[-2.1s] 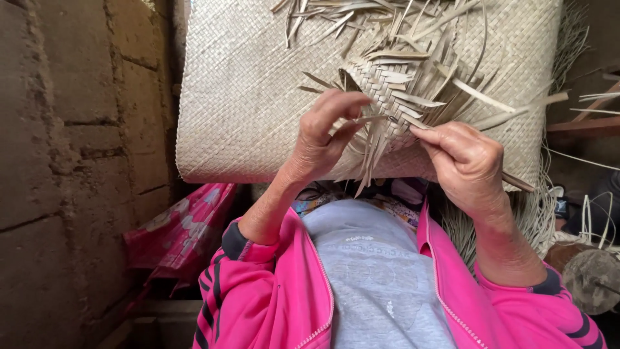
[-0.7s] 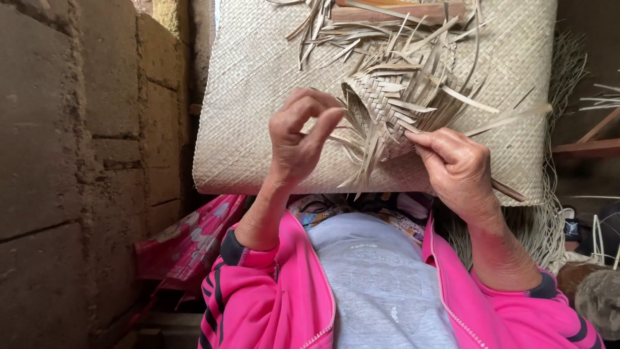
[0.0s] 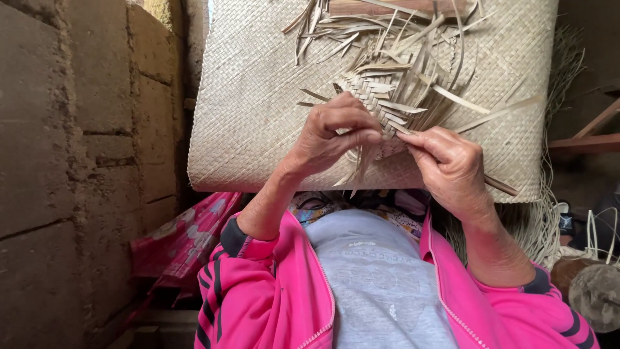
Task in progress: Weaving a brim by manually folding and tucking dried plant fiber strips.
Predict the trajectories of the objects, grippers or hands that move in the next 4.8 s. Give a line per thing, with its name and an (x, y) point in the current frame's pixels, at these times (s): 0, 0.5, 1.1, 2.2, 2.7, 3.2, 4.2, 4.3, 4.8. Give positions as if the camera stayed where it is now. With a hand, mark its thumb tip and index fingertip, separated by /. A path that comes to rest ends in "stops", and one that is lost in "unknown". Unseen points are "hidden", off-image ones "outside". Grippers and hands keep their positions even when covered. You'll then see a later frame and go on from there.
partly woven plant fiber piece with loose strips: (391, 103) (391, 100) (391, 101) (393, 93) (385, 98) (380, 89) (391, 94) (393, 92) (393, 99)
slim wooden-handled weaving tool: (493, 182) (490, 181) (491, 178) (492, 173) (486, 194) (493, 207) (477, 170) (479, 171) (484, 173)
left hand: (382, 136)/(382, 131) (382, 137)/(377, 129) (382, 135)/(378, 129) (385, 134)/(381, 120) (356, 124)/(354, 121) (383, 115)/(375, 123) (375, 125)/(377, 124) (376, 125)/(379, 125) (342, 116)/(342, 143)
right hand: (409, 143)/(399, 136) (405, 147)/(401, 142) (405, 146)/(400, 141) (404, 142)/(398, 137) (409, 148)/(393, 131) (425, 154)/(399, 132) (388, 129)/(392, 100) (391, 124)/(395, 94) (395, 130)/(402, 102)

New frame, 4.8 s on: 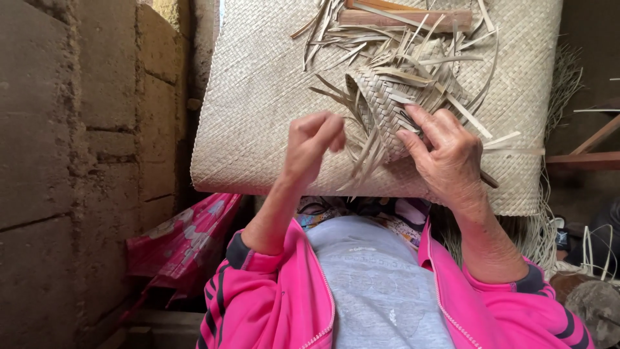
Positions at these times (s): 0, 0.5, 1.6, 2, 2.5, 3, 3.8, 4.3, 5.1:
slim wooden-handled weaving tool: (485, 177) hidden (518, 209) (522, 206) (518, 201) (500, 199) (502, 198) (496, 193) (497, 191)
left hand: (346, 118)/(345, 145) (371, 124)/(372, 125) (376, 122)/(376, 126) (386, 133)/(379, 130) (389, 135)/(380, 130) (388, 129)/(382, 129) (388, 153)/(402, 140) (381, 154)/(380, 152) (384, 148)/(381, 143)
right hand: (398, 133)/(406, 105) (451, 144)/(447, 124) (433, 167)/(411, 153) (438, 167)/(410, 151) (431, 164)/(405, 151) (415, 159)/(406, 150) (417, 155)/(414, 147) (409, 156)/(408, 151) (409, 159)/(406, 153)

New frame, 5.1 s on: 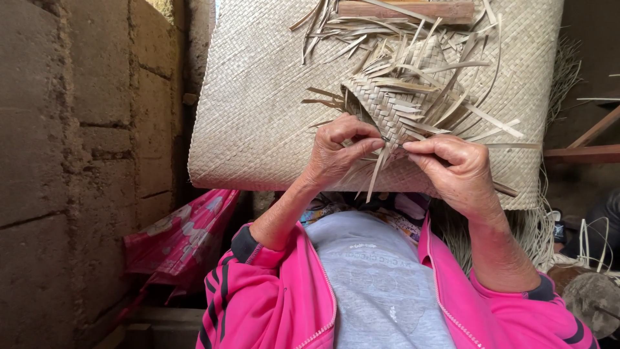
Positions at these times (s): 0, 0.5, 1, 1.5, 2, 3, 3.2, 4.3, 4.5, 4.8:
partly woven plant fiber piece with loose strips: (396, 108) (390, 104) (384, 99) (381, 91) (394, 89) (381, 96) (382, 98) (391, 108) stops
slim wooden-handled weaving tool: (499, 188) (499, 192) (494, 206) (489, 220) (510, 240) (510, 199) (508, 196) (497, 189) stops
left hand: (384, 144)/(381, 139) (391, 137)/(383, 132) (386, 137)/(379, 140) (376, 131)/(370, 138) (373, 125)/(375, 131) (356, 113)/(361, 127) (358, 116)/(361, 128) (364, 130)/(370, 108) (377, 144)/(381, 134) (375, 141)/(378, 133)
right hand: (410, 155)/(406, 149) (408, 150)/(401, 141) (406, 150)/(392, 134) (421, 167)/(390, 141) (442, 192)/(414, 162) (427, 154)/(403, 137) (422, 152)/(401, 139) (409, 149)/(406, 150) (408, 149)/(401, 150) (405, 147)/(400, 146)

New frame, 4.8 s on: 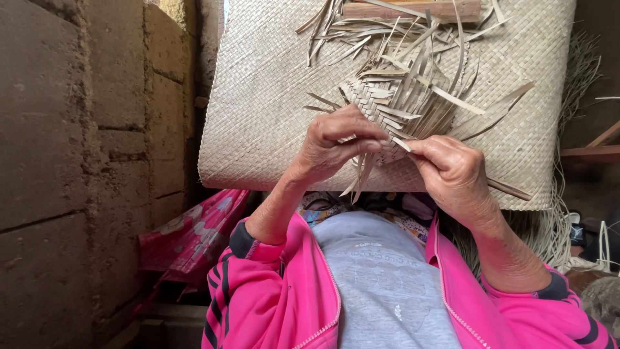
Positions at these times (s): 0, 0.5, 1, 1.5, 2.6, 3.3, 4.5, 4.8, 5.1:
partly woven plant fiber piece with loose strips: (393, 108) (392, 105) (392, 105) (395, 98) (392, 87) (433, 89) (427, 98) (422, 102) (428, 102)
slim wooden-handled weaving tool: (500, 186) (497, 185) (499, 183) (497, 184) (505, 215) (517, 173) (530, 116) (521, 121) (530, 124)
left hand: (379, 142)/(381, 134) (380, 142)/(379, 135) (384, 141)/(378, 134) (392, 140)/(383, 131) (390, 119)/(379, 126) (420, 142)/(420, 135) (371, 127)/(372, 128) (328, 154)/(328, 153) (367, 134)/(365, 124)
right hand: (410, 148)/(404, 147) (409, 149)/(405, 148) (411, 149)/(408, 147) (410, 150)/(402, 142) (438, 162)/(410, 141) (437, 117)/(452, 82) (402, 120)/(398, 111) (400, 129)/(396, 119) (408, 121)/(409, 117)

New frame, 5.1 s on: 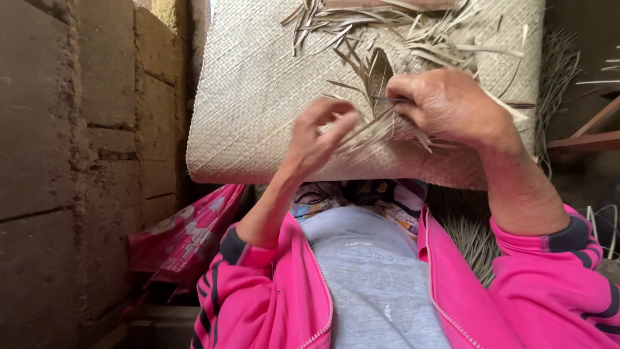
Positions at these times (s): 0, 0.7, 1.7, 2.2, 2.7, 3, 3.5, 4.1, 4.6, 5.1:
partly woven plant fiber piece with loose strips: (417, 87) (423, 84) (418, 96) (416, 96) (413, 96) stops
slim wooden-handled weaving tool: (515, 106) (527, 96) (556, 197) (536, 203) (560, 208) (540, 206) (535, 205) (522, 190) (540, 191) (543, 193)
left hand: (357, 119)/(355, 111) (346, 140)/(349, 140) (391, 111)/(396, 118) (397, 114)/(398, 121) (382, 108)/(386, 115) (389, 108)/(392, 117) (399, 116)/(398, 122) (407, 122)/(397, 126) (402, 119)/(391, 123) (395, 123)/(392, 124)
right hand: (397, 107)/(399, 103) (400, 118)/(398, 110) (457, 153)/(437, 133) (444, 158)/(422, 141) (465, 158)/(447, 138) (447, 157)/(429, 145) (449, 158)/(426, 144) (435, 147)/(415, 131) (453, 156)/(423, 140) (454, 163)/(427, 138)

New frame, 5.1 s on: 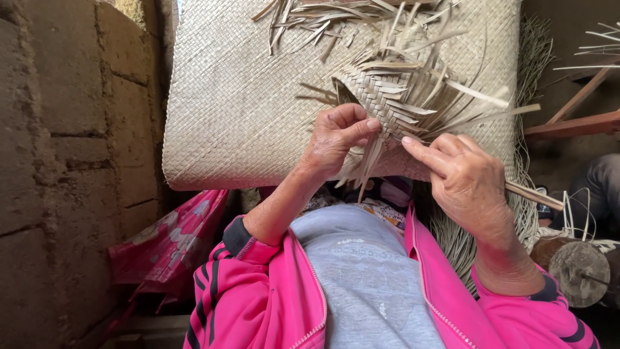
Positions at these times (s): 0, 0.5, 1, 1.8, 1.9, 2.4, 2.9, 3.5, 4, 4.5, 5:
partly woven plant fiber piece with loose strips: (387, 99) (386, 98) (392, 99) (383, 101) (382, 102) (381, 102) (378, 100) (377, 94) (372, 91) (380, 88) (368, 91)
slim wooden-handled weaving tool: (520, 191) (495, 180) (499, 180) (493, 177) (492, 178) (495, 178) (491, 182) (474, 202) (485, 218) (502, 236) hidden
left hand: (374, 125)/(371, 126) (377, 118)/(374, 126) (386, 144)/(394, 127) (373, 141)/(370, 134) (370, 140)/(367, 135) (369, 137)/(366, 133) (370, 134)/(361, 137) (375, 141)/(372, 144) (364, 124)/(361, 135) (361, 120)/(366, 125) (373, 126)/(359, 140)
right hand: (434, 163)/(406, 140) (410, 149)/(395, 138) (410, 143)/(406, 135) (403, 145)/(396, 139) (400, 147)/(395, 141) (402, 148)/(396, 142) (403, 148)/(384, 135) (394, 149)/(371, 125) (418, 171)/(389, 146) (434, 187)/(408, 160) (415, 170)/(404, 146)

